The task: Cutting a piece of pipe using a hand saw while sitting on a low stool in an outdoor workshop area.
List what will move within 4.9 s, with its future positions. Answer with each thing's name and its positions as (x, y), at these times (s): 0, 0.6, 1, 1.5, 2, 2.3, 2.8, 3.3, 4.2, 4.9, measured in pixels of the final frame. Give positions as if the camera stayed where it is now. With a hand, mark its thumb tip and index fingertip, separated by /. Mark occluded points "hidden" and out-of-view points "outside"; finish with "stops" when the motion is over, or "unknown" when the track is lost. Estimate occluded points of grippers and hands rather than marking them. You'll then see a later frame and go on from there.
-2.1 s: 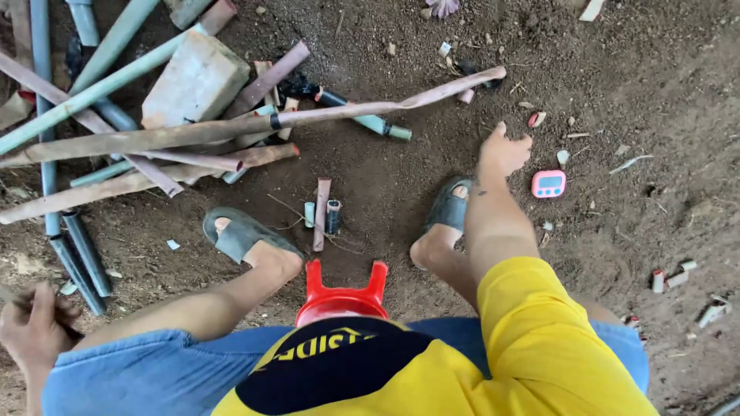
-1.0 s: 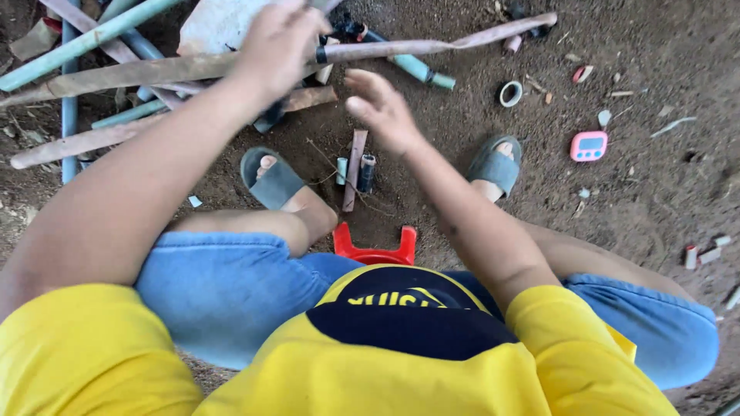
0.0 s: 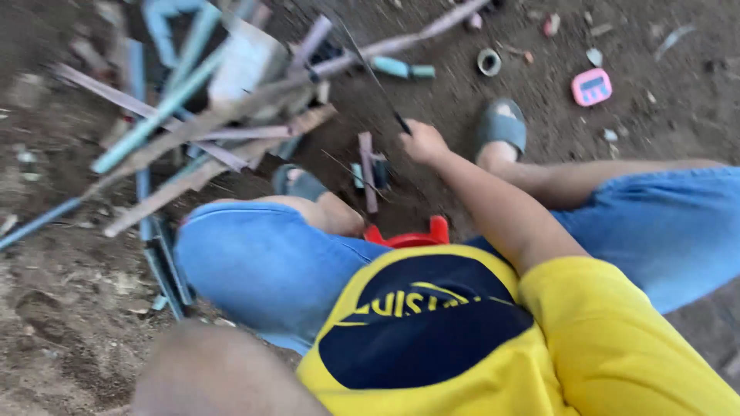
hand saw with black handle: (372, 75) (398, 84) (402, 88) (412, 78) (459, 86) outside outside outside (372, 72) (353, 138)
long mauve-gray pipe: (150, 113) (150, 113) (150, 113) (191, 135) (145, 148) (51, 174) (80, 70) (334, 85) (226, 150) (300, 36)
left hand: (197, 66)/outside (109, 159)/(87, 131) (162, 154)/(152, 140) (262, 153)/(248, 161) (232, 141)/(242, 147) (216, 97)/(215, 102) (361, 40)/(352, 41) (362, 69)/(357, 50) (325, 36)/(333, 53) (276, 43)/(275, 69)
right hand: (401, 132)/(401, 127) (429, 137)/(428, 116) (427, 137)/(428, 138) (444, 140)/(438, 140) (478, 158)/(474, 161) (432, 120)/(434, 119) (356, 73)/(367, 36) (434, 42)/(441, 42) (432, 181)/(428, 137) (412, 220)/(393, 162)

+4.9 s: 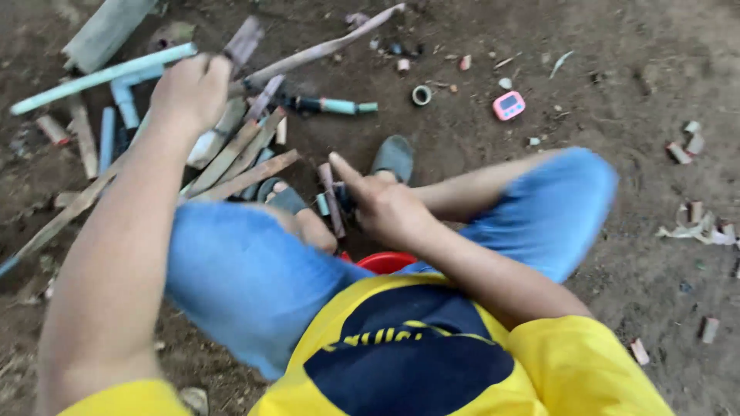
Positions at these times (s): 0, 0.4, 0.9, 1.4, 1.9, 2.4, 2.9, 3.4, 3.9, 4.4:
hand saw with black handle: (295, 136) (269, 103) (262, 84) (272, 79) (276, 77) (276, 94) (275, 93) (268, 87) (276, 96) (269, 91)
long mauve-gray pipe: (237, 52) (222, 53) (145, 188) (154, 186) (232, 66) (233, 68) (232, 68) (155, 196) (147, 199) (155, 196)
left hand: (217, 62)/(220, 90) (205, 65)/(207, 86) (260, 106)/(245, 111) (252, 92)/(247, 102) (244, 78)/(225, 79) (228, 91)/(227, 97) (240, 78)/(227, 94) (235, 87)/(231, 103) (228, 93)/(229, 109) (228, 92)/(230, 111)
right hand: (362, 209)/(335, 155) (357, 195)/(327, 148) (351, 162)/(320, 124) (355, 162)/(331, 122) (363, 167)/(342, 127) (366, 176)/(342, 140) (374, 181)/(345, 142) (364, 172)/(337, 134) (365, 178)/(341, 142) (359, 177)/(333, 137)

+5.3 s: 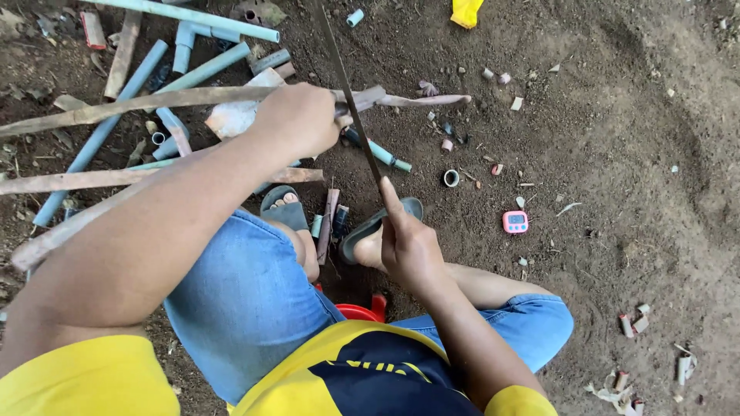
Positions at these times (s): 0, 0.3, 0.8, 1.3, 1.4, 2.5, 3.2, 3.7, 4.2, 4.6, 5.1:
long mauve-gray pipe: (197, 159) (339, 95) (199, 164) (195, 168) (330, 90) (202, 167) (200, 157) (199, 163) (195, 162) (197, 161) (177, 156)
left hand: (331, 126)/(320, 129) (327, 124)/(309, 125) (337, 128)/(323, 128) (327, 122)/(316, 135) (322, 120)/(307, 127) (327, 126)/(316, 123) (338, 133)/(326, 131) (326, 121)/(312, 122) (324, 131)/(310, 136) (322, 139)/(314, 141) (322, 129)/(305, 134)

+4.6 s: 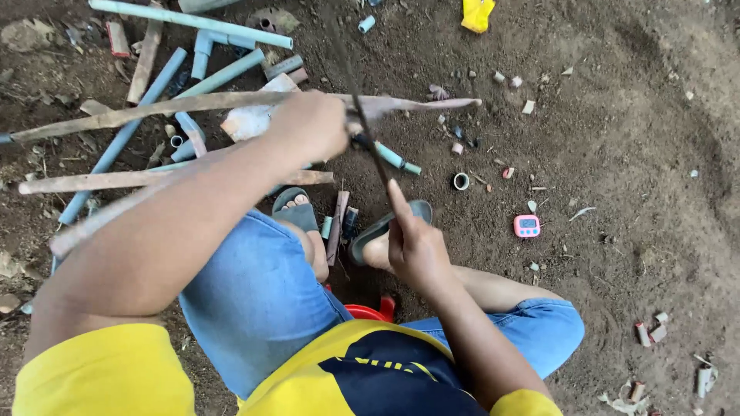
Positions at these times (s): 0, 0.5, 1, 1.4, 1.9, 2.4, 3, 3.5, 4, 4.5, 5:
hand saw with black handle: (362, 118) (363, 122) (349, 130) (351, 131) (367, 135) (372, 122) (353, 118) (370, 113) (364, 107) (354, 115) (364, 107)
long mauve-gray pipe: (214, 162) (195, 157) (333, 90) (343, 96) (204, 149) (209, 148) (215, 159) (216, 153) (220, 147) (218, 149) (216, 151)
left hand: (333, 140)/(325, 143) (333, 132)/(317, 136) (328, 107)/(291, 107) (331, 110)/(302, 118) (352, 126)/(325, 125) (354, 127)/(331, 128) (322, 111)/(313, 125) (353, 130)/(332, 134) (340, 123)/(329, 126) (325, 113)/(316, 125) (348, 130)/(330, 139)
right hand: (394, 224)/(391, 183) (393, 232)/(387, 175) (385, 242)/(380, 186) (386, 241)/(380, 186) (390, 220)/(390, 176) (396, 214)/(395, 169) (390, 227)/(387, 183) (396, 212)/(394, 166) (392, 216)/(393, 172) (388, 225)/(386, 180) (394, 216)/(394, 171)

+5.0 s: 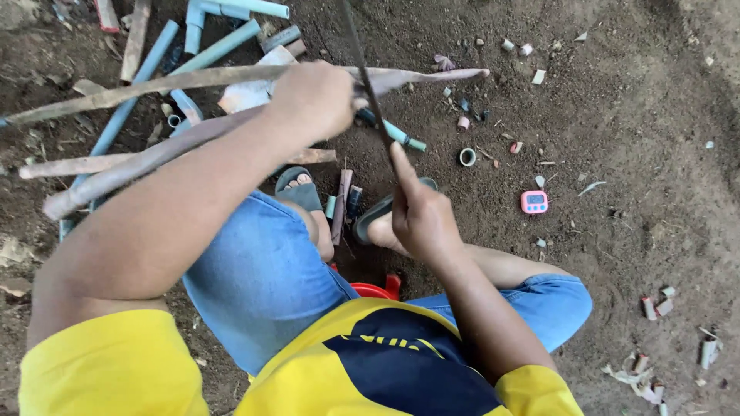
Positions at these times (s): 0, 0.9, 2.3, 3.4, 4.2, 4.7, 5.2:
hand saw with black handle: (367, 79) (366, 77) (361, 106) (358, 114) (361, 119) (374, 115) (374, 101)
long mauve-gray pipe: (214, 129) (212, 127) (210, 130) (339, 60) (347, 62) (220, 118) (217, 118)
left hand: (350, 105)/(331, 114) (343, 94)/(333, 101) (339, 89)/(317, 101) (321, 78)/(313, 76) (333, 86)/(316, 72) (336, 88)/(321, 94) (340, 87)/(327, 99)
right hand: (399, 193)/(398, 146) (399, 187)/(399, 140) (404, 207)/(396, 174) (392, 197)/(387, 166) (395, 201)/(390, 171) (403, 190)/(397, 159) (402, 181)/(395, 150)

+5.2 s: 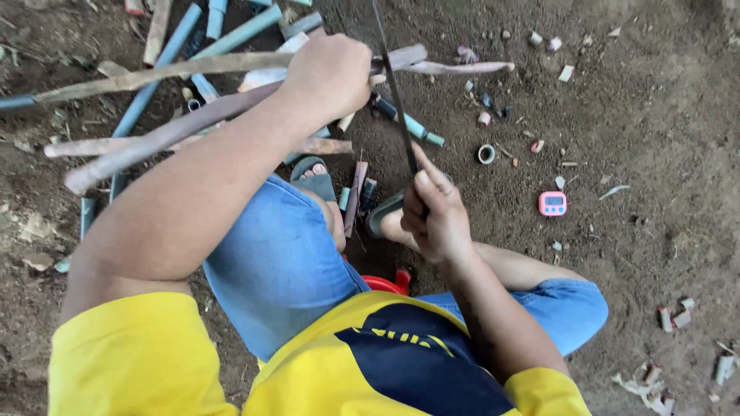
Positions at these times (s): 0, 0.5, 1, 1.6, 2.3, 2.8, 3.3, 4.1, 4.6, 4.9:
hand saw with black handle: (394, 92) (384, 98) (390, 91) (392, 97) (387, 85) (377, 114) (391, 118) (401, 103) (377, 83) (376, 81)
long mauve-gray pipe: (237, 104) (225, 102) (231, 111) (222, 100) (226, 102) (194, 104) (227, 97) (240, 113) (220, 115) (221, 119)
left hand: (360, 77)/(347, 89) (335, 67)/(335, 80) (354, 95)/(347, 96) (353, 96)/(341, 84) (357, 100)/(346, 98) (349, 63)/(334, 49) (350, 90)/(335, 86) (387, 90)/(356, 88) (343, 74)/(336, 78) (351, 92)/(342, 85)
right hand: (419, 176)/(413, 143) (414, 187)/(408, 157) (422, 179)/(415, 149) (417, 181)/(413, 148) (413, 175)/(408, 144) (401, 186)/(395, 156) (410, 177)/(404, 147) (418, 175)/(398, 163) (407, 194)/(406, 142) (411, 191)/(405, 134)

